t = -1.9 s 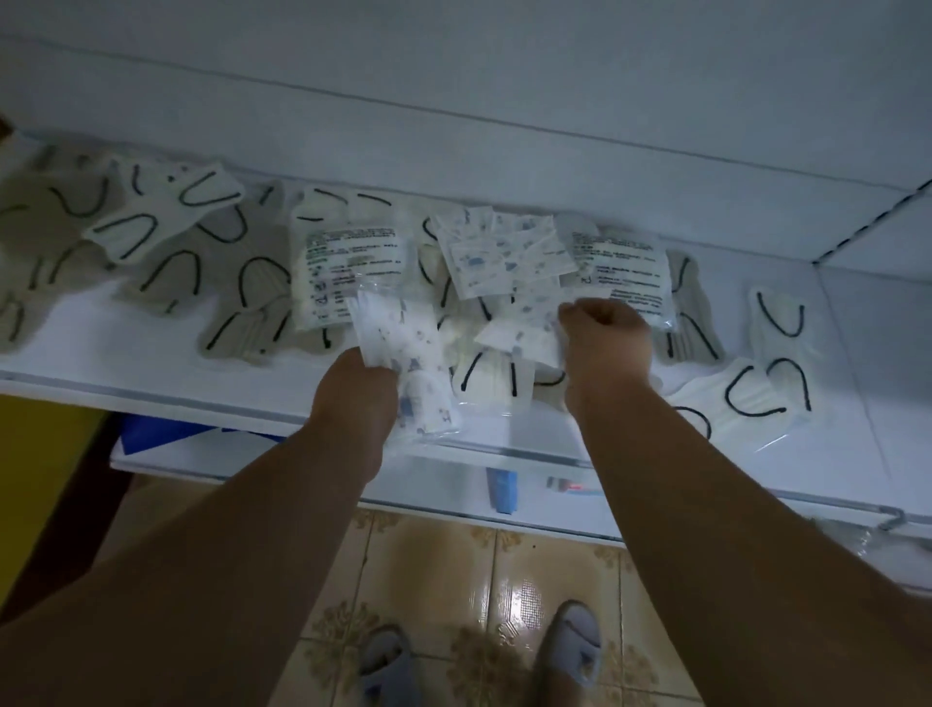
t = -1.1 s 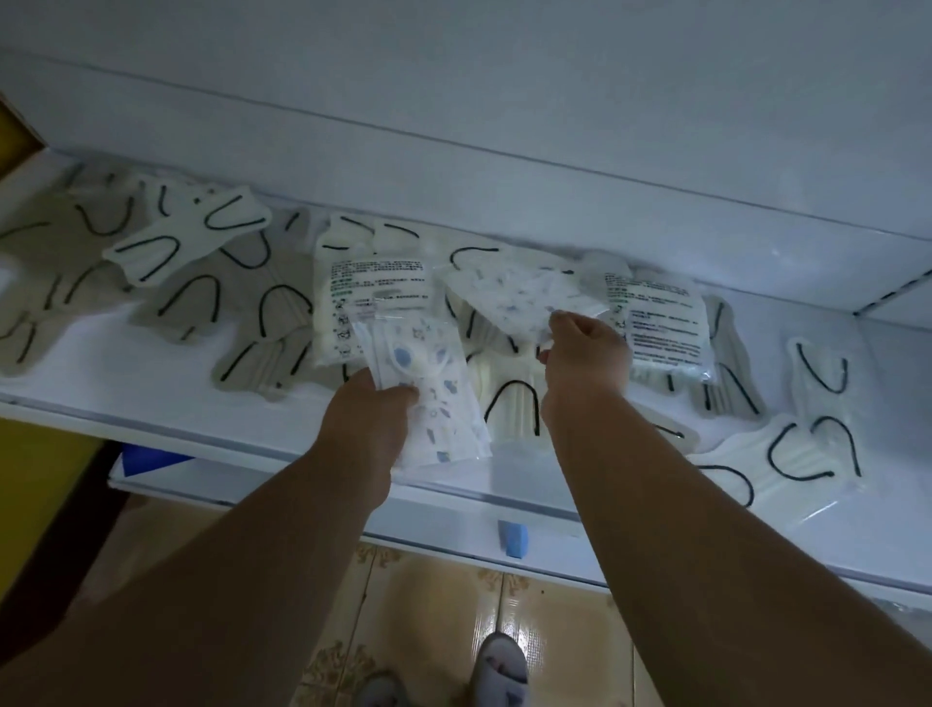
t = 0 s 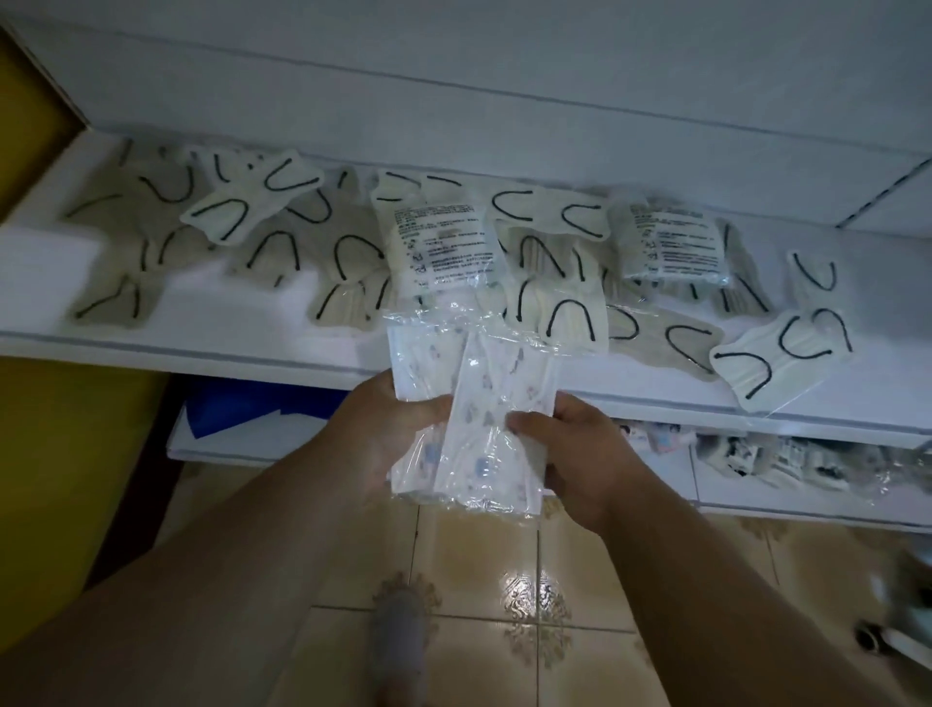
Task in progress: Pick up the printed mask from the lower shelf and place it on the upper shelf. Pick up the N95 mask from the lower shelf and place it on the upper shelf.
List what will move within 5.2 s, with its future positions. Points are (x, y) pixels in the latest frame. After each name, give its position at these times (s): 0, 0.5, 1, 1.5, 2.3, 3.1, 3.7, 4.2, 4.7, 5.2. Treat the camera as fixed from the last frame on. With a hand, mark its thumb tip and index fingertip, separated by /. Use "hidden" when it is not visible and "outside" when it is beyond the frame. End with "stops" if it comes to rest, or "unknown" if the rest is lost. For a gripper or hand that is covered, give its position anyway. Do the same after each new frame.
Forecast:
bunch of printed masks: (473, 415) outside hidden hidden hidden outside stops
N95 mask pack: (670, 243) (670, 243) (670, 243) (670, 243) (670, 243) (670, 243) (670, 243) (670, 243) (687, 197) (700, 417)
left hand: (475, 400)/(464, 384) outside/(697, 677) unknown
right hand: (503, 421)/(500, 409) outside unknown

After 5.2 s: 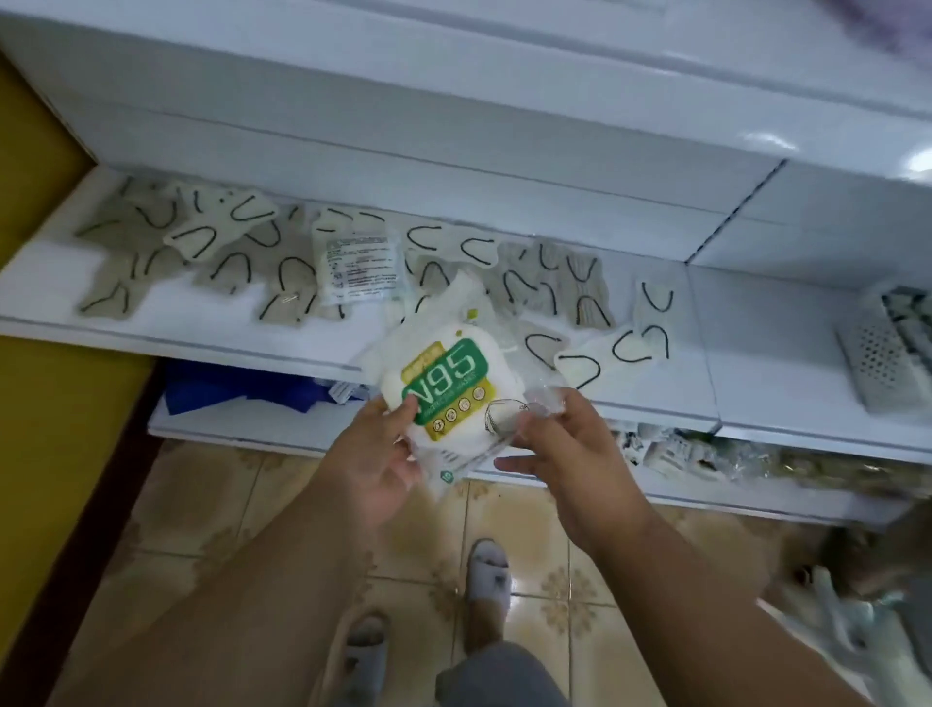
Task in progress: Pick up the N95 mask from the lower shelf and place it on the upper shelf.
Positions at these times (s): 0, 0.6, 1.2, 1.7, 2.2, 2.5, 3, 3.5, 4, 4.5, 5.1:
N95 mask pack: (454, 382) (699, 480) hidden hidden hidden hidden hidden hidden hidden hidden hidden
N95 mask pack: (358, 267) (358, 267) (358, 267) (358, 267) (358, 267) (358, 267) (358, 267) (358, 267) (358, 267) (340, 302) (585, 464)
left hand: (429, 400)/(432, 393) (532, 430)/(510, 355) unknown
right hand: (511, 419)/(515, 408) (724, 433)/(717, 405) unknown

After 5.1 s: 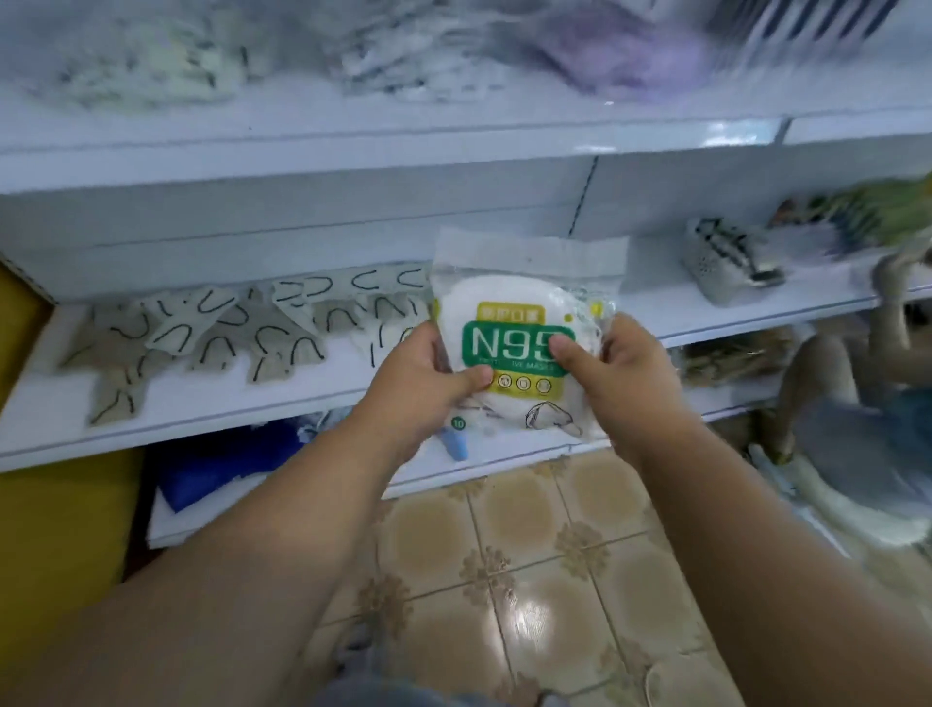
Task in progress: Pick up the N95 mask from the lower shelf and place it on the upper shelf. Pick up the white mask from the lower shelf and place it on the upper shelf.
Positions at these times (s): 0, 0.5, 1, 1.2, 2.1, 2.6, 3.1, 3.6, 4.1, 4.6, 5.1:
N95 mask pack: (524, 335) outside outside outside outside outside hidden hidden hidden hidden hidden
bunch of off-white masks with black loops: (128, 343) (128, 343) (128, 343) (128, 343) (128, 343) (128, 343) (128, 343) (128, 343) (128, 343) (135, 367) (97, 384)
left hand: (486, 380)/(476, 342) outside unknown

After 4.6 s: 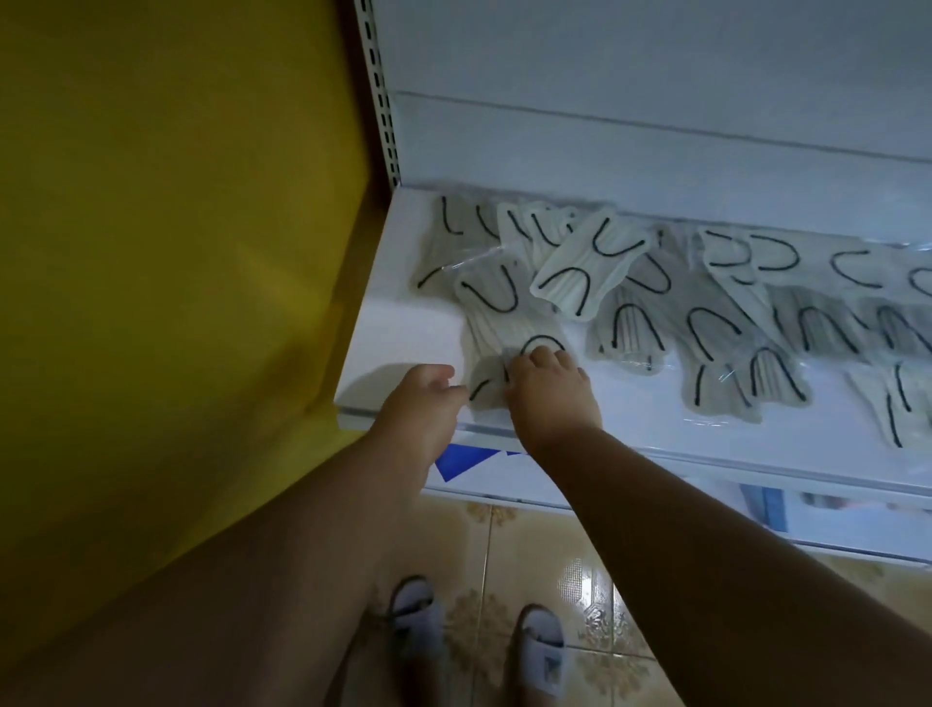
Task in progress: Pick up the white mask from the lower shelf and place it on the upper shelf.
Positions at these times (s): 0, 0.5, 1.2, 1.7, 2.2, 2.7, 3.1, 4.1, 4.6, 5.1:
bunch of off-white masks with black loops: (513, 321) (463, 334) (382, 349) (386, 358) (493, 381) (577, 406) (576, 399) outside hidden hidden
left hand: (463, 386)/(454, 363) (461, 345)/(453, 358) (391, 363)/(374, 361) (400, 378)/(379, 370) (495, 401)/(483, 394) (572, 424)/(563, 425) (577, 415)/(559, 417) outside unknown
right hand: (519, 388)/(515, 356) (503, 376)/(490, 381) (431, 306)/(426, 261) (470, 313)/(471, 314) (573, 386)/(559, 367) (673, 363)/(655, 341) (690, 355)/(692, 360) outside unknown

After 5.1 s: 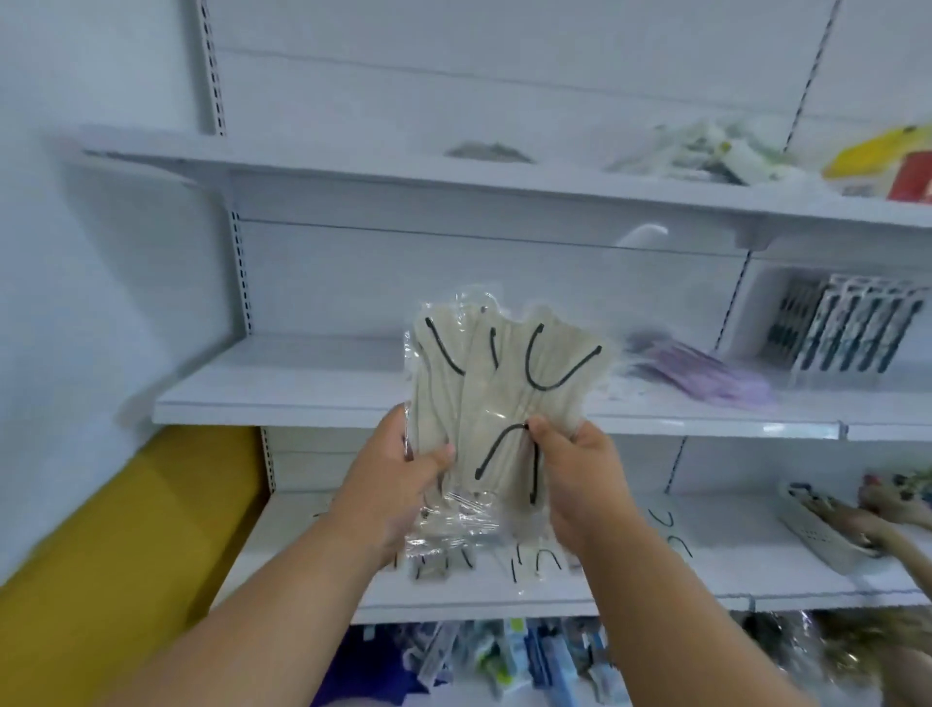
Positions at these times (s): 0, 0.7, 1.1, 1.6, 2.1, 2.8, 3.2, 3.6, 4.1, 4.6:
bunch of off-white masks with black loops: (492, 415) (491, 94) (509, 31) (497, 150) (523, 127) hidden hidden hidden hidden hidden
bunch of off-white masks with black loops: (410, 531) (410, 531) (410, 531) (410, 531) (410, 531) (410, 531) (410, 531) (410, 531) (389, 549) (376, 579)
left hand: (455, 442)/(450, 408) (460, 125)/(450, 98) (471, 38)/(479, 40) (463, 138)/(457, 132) (484, 97)/(505, 89) (402, 492)/(421, 479) (351, 554)/(367, 537) (360, 577)/(368, 561) (382, 556)/(375, 568) (361, 581)/(361, 570)
right hand: (532, 420)/(524, 416) (532, 104)/(521, 96) (550, 53)/(545, 50) (521, 151)/(540, 137) (559, 89)/(560, 77) (473, 428)/(473, 423) (411, 528)/(414, 522) (389, 555)/(390, 534) (405, 570)/(393, 569) (417, 559)/(409, 530)

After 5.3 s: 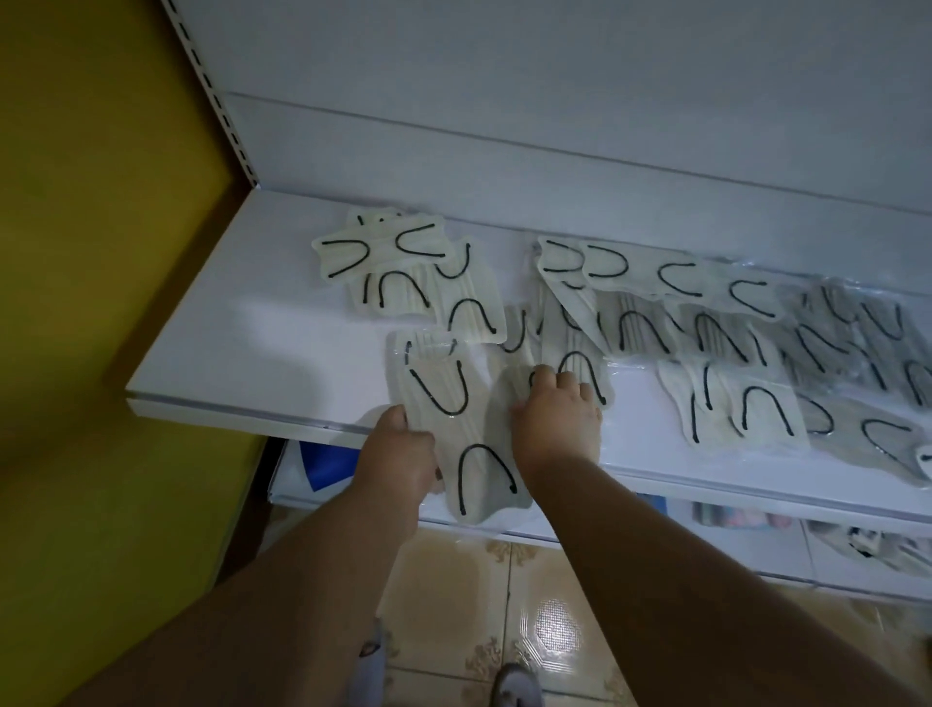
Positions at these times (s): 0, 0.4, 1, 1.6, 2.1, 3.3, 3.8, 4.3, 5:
bunch of off-white masks with black loops: (459, 430) (461, 408) (438, 418) (436, 416) (387, 411) (347, 394) (432, 403) (447, 405) (506, 381)
single white mask with black loops: (466, 292) (430, 269) (369, 286) stops
left hand: (423, 441)/(432, 429) (442, 383)/(452, 395) (444, 407)/(442, 410) (450, 420)/(433, 416) (369, 394)/(377, 405) (304, 394)/(304, 387) (413, 391)/(410, 395) (438, 408)/(432, 396) (532, 392)/(519, 388)
right hand: (532, 402)/(541, 367) (508, 414)/(504, 396) (518, 399)/(516, 383) (461, 437)/(459, 429) (406, 409)/(400, 407) (442, 343)/(450, 344) (469, 348)/(461, 362) (538, 360)/(542, 338) (622, 369)/(610, 336)

